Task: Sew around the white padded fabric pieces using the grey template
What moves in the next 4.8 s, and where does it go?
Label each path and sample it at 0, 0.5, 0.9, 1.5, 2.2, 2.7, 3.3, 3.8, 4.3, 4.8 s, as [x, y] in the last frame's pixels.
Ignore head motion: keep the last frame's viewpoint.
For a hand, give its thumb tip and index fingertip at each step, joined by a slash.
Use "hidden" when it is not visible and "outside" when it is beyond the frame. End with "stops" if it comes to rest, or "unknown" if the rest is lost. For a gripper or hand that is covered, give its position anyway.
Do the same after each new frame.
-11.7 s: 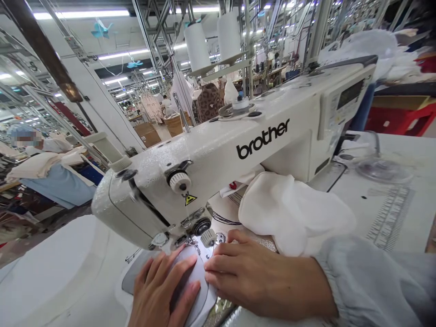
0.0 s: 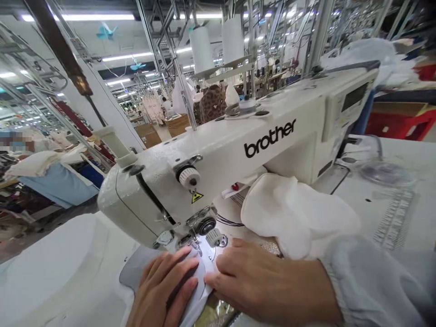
grey template on white padded fabric piece: [167, 283] [166, 285] [161, 284] [157, 286] [154, 288] [151, 295] [153, 295] [160, 298] [163, 299] [166, 308]
left hand: [193, 282]/[197, 261] [191, 280]/[196, 264] [191, 275]/[192, 258] [186, 276]/[198, 265] [184, 271]/[192, 256] [183, 273]/[193, 253] [183, 278]/[193, 255] [184, 276]/[192, 254] [189, 273]/[192, 251] [191, 271]/[190, 250]
right hand: [219, 286]/[222, 290] [217, 283]/[225, 289] [214, 277]/[220, 280] [217, 278]/[216, 284] [211, 276]/[218, 276] [218, 276]/[218, 280] [218, 277]/[218, 280] [215, 275]/[220, 274] [218, 277]/[222, 277] [219, 272]/[216, 272]

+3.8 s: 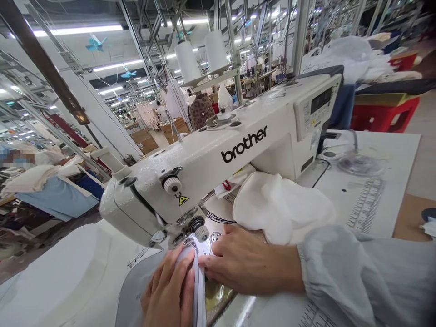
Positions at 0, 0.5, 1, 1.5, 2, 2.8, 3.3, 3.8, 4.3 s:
grey template on white padded fabric piece: [162, 294] [165, 295] [169, 303] [170, 315] outside [170, 316] [170, 310] [166, 304] [162, 292]
left hand: [184, 273]/[191, 253] [188, 271]/[190, 250] [190, 269]/[189, 249] [192, 274]/[191, 250] [187, 287]/[185, 257] [190, 296]/[192, 266] [192, 291]/[194, 260] [189, 273]/[190, 252] [183, 262]/[184, 248]
right hand: [211, 270]/[216, 268] [214, 271]/[217, 271] [215, 267]/[213, 267] [213, 277]/[210, 279] [228, 305]/[213, 316] outside/[217, 321] [232, 321]/[220, 316] [225, 287]/[217, 292] [215, 270]/[205, 272]

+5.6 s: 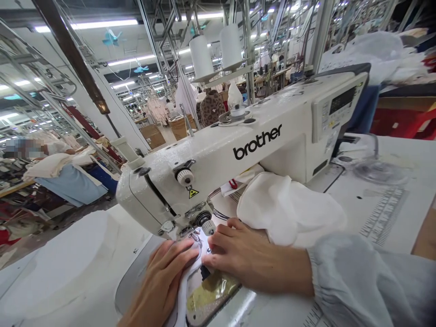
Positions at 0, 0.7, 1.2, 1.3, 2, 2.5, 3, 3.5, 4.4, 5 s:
grey template on white padded fabric piece: [158, 285] [158, 287] [161, 291] [160, 290] [172, 290] [177, 292] [183, 296] [190, 298] [192, 303] [192, 294]
left hand: [181, 264]/[196, 253] [180, 265]/[197, 250] [178, 265]/[195, 246] [176, 266]/[195, 248] [182, 269]/[192, 246] [186, 267]/[193, 244] [189, 271]/[197, 248] [190, 269]/[193, 245] [194, 270]/[195, 248] [193, 259]/[193, 243]
right hand: [214, 264]/[212, 265] [215, 258]/[209, 259] [216, 260]/[215, 262] [211, 272]/[217, 268] outside/[215, 306] outside/[224, 303] [226, 313]/[237, 298] [229, 294]/[243, 288] [220, 271]/[214, 276] [216, 260]/[213, 264]

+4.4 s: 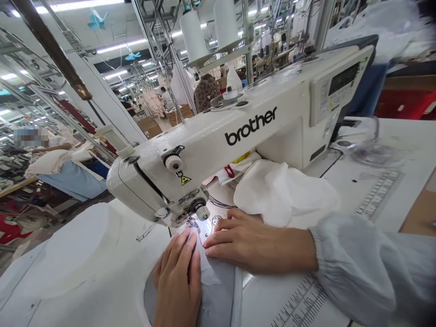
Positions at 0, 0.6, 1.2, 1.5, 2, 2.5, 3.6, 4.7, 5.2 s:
grey template on white padded fabric piece: [192, 282] [192, 274] [190, 268] [189, 267] [186, 262] [182, 259] [178, 260] [177, 254] [176, 251]
left hand: [193, 254]/[194, 234] [192, 244]/[193, 230] [188, 239]/[190, 228] [191, 238]/[189, 227] [188, 237]/[189, 227] [185, 235]/[189, 228] [189, 236]/[189, 227] [191, 231]/[187, 243] [190, 228]/[185, 244]
right hand: [217, 253]/[212, 258] [213, 244]/[211, 247] [213, 238]/[213, 243] [214, 236]/[213, 241] [212, 238]/[216, 240] [210, 243]/[215, 241] [210, 251]/[219, 248] [213, 274]/[216, 257] [210, 289]/[205, 253]

